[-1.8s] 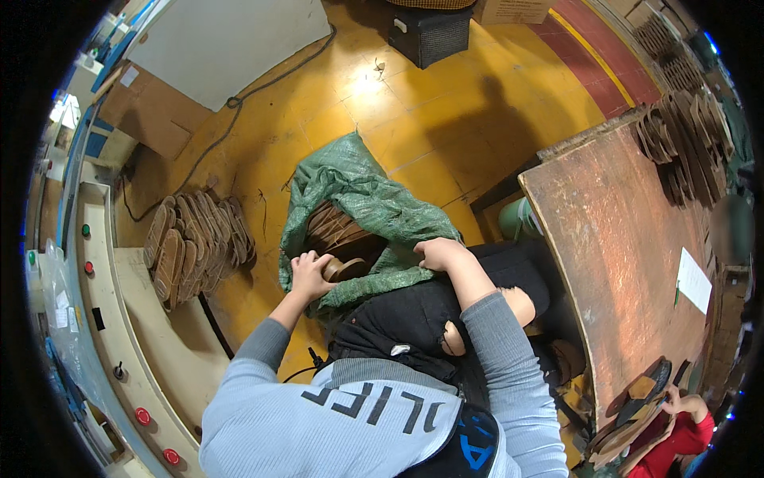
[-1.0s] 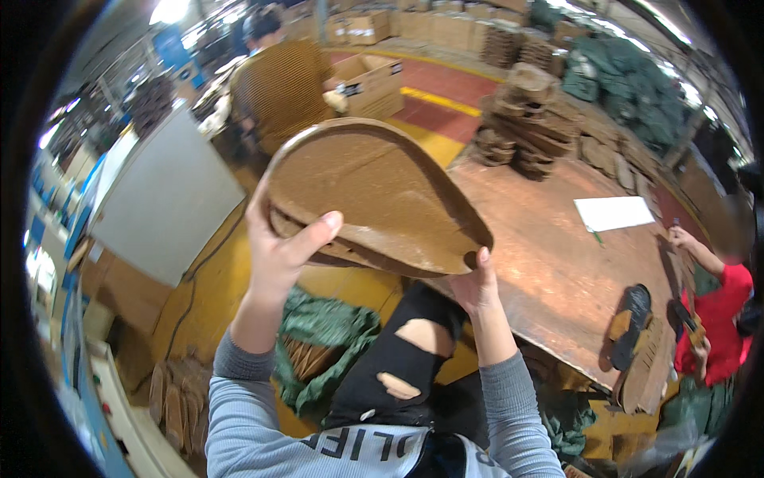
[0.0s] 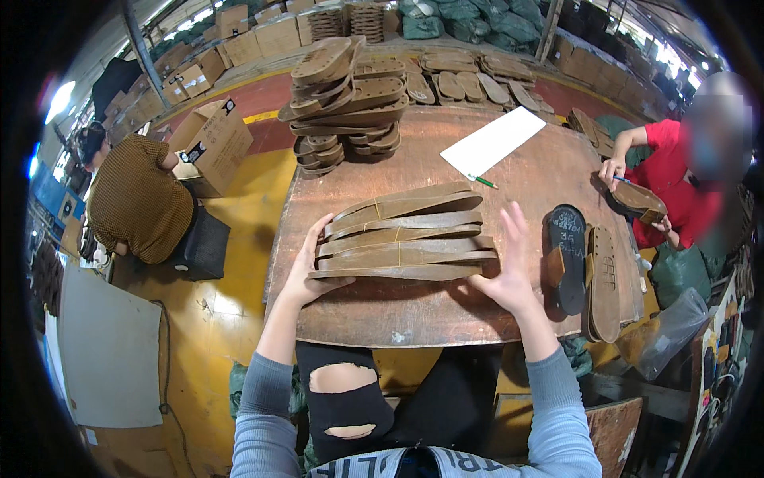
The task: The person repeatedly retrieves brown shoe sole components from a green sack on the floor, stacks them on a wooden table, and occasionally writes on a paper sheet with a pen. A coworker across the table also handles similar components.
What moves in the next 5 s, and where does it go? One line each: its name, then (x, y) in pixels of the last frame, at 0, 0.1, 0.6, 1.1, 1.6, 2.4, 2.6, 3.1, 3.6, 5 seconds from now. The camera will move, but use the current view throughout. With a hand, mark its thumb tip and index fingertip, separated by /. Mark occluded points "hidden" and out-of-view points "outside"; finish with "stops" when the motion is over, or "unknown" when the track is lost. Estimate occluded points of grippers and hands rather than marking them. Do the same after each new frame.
bundle of brown shoe soles: (403, 235) (402, 236) (402, 257) (404, 269) (410, 274) (414, 264) (415, 261) (383, 234) (379, 254) (380, 244)
green woven sack: (242, 388) (242, 388) (242, 388) (242, 388) (242, 388) (242, 388) (242, 388) (242, 388) (242, 388) (292, 417)
left hand: (355, 284)/(331, 214) (356, 283)/(330, 215) (343, 261)/(313, 212) (319, 236)/(319, 215) (346, 277)/(320, 220) (356, 300)/(329, 218) (356, 296)/(329, 216) (360, 282)/(338, 216) outside/(190, 467) (356, 451)/(334, 447)
right hand: (471, 273)/(501, 211) (468, 287)/(475, 262) (445, 323)/(439, 295) (448, 331)/(444, 314) (452, 333)/(451, 320) (468, 309)/(479, 296) (480, 299)/(479, 291) (445, 262)/(400, 194) (456, 238)/(402, 173) (427, 212)/(424, 183)

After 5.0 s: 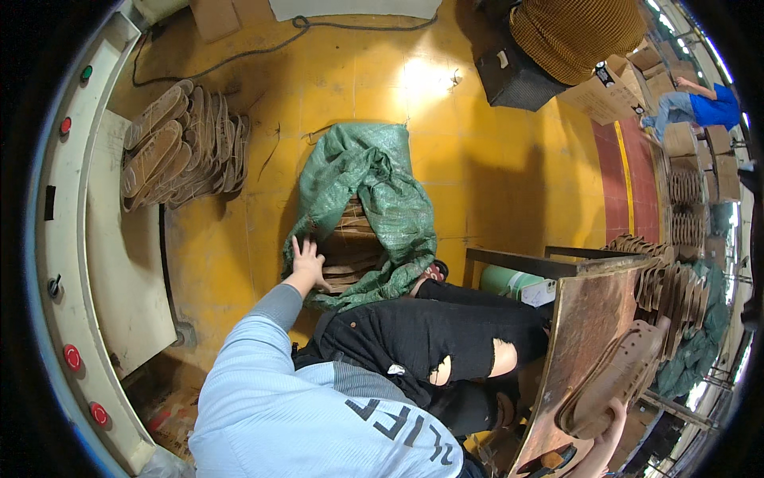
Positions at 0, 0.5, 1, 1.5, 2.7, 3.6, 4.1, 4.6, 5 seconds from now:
bundle of brown shoe soles: (611, 380) (518, 276) (378, 98) stops
green woven sack: (362, 215) (359, 210) (350, 203) (347, 191) (352, 180) (406, 172) (487, 166) stops
left hand: (326, 289)/(320, 257) (294, 182)/(309, 184) (286, 176)/(293, 156) (359, 262)/(350, 212) (362, 195)/(357, 170) (686, 231)/(677, 253) unknown
right hand: (615, 398)/(621, 380) (538, 319)/(529, 277) (394, 283)/(402, 269) (458, 308)/(461, 280) (522, 322)/(551, 295) (532, 303)/(563, 272) (542, 366)/(543, 363) (568, 368)/(569, 364) (576, 366)/(578, 360)

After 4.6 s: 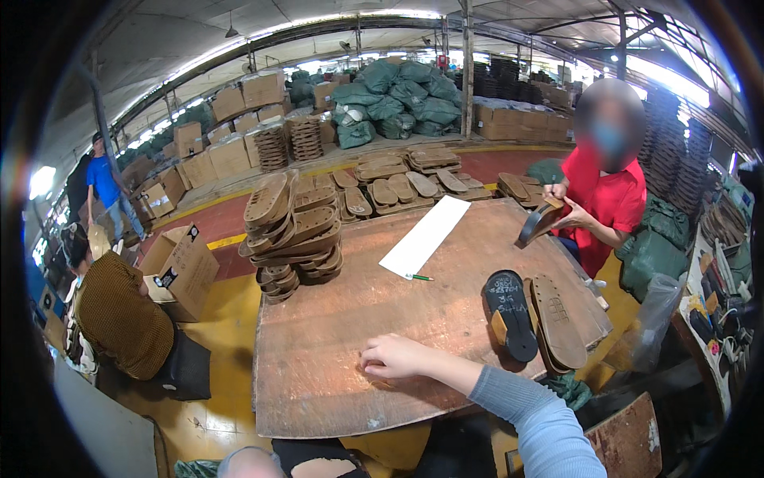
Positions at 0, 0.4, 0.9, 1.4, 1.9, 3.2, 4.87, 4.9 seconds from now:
left hand: outside (329, 321)/(336, 322) (309, 316)/(286, 292) (299, 312)/(270, 298) (342, 298)/(311, 274) (326, 199)/(313, 194) (268, 177)/(258, 171) (266, 175)/(260, 168)
right hand: (369, 369)/(367, 365) (368, 354)/(364, 351) (371, 349)/(367, 347) (369, 348)/(365, 346) (367, 349)/(365, 349) (355, 353)/(352, 354) stops

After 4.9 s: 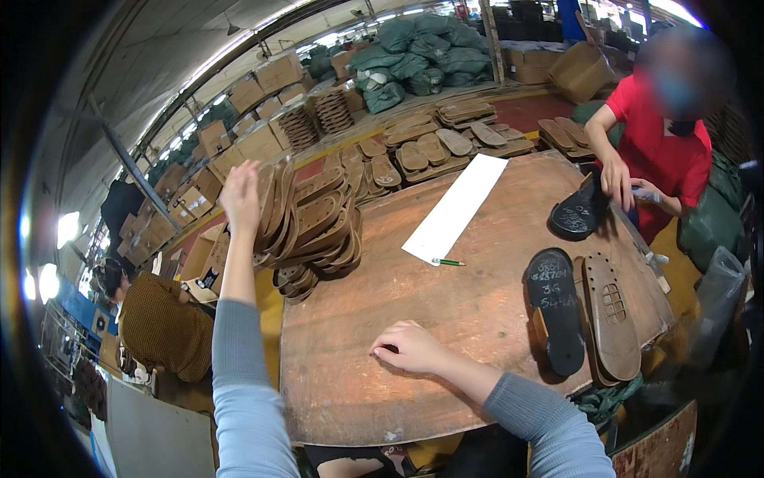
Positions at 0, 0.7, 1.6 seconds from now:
left hand: (254, 176)/(252, 167) (375, 342)/(382, 334) (364, 346)/(366, 342)
right hand: (377, 352)/(376, 353) (391, 346)/(385, 340) (382, 358)/(370, 345)

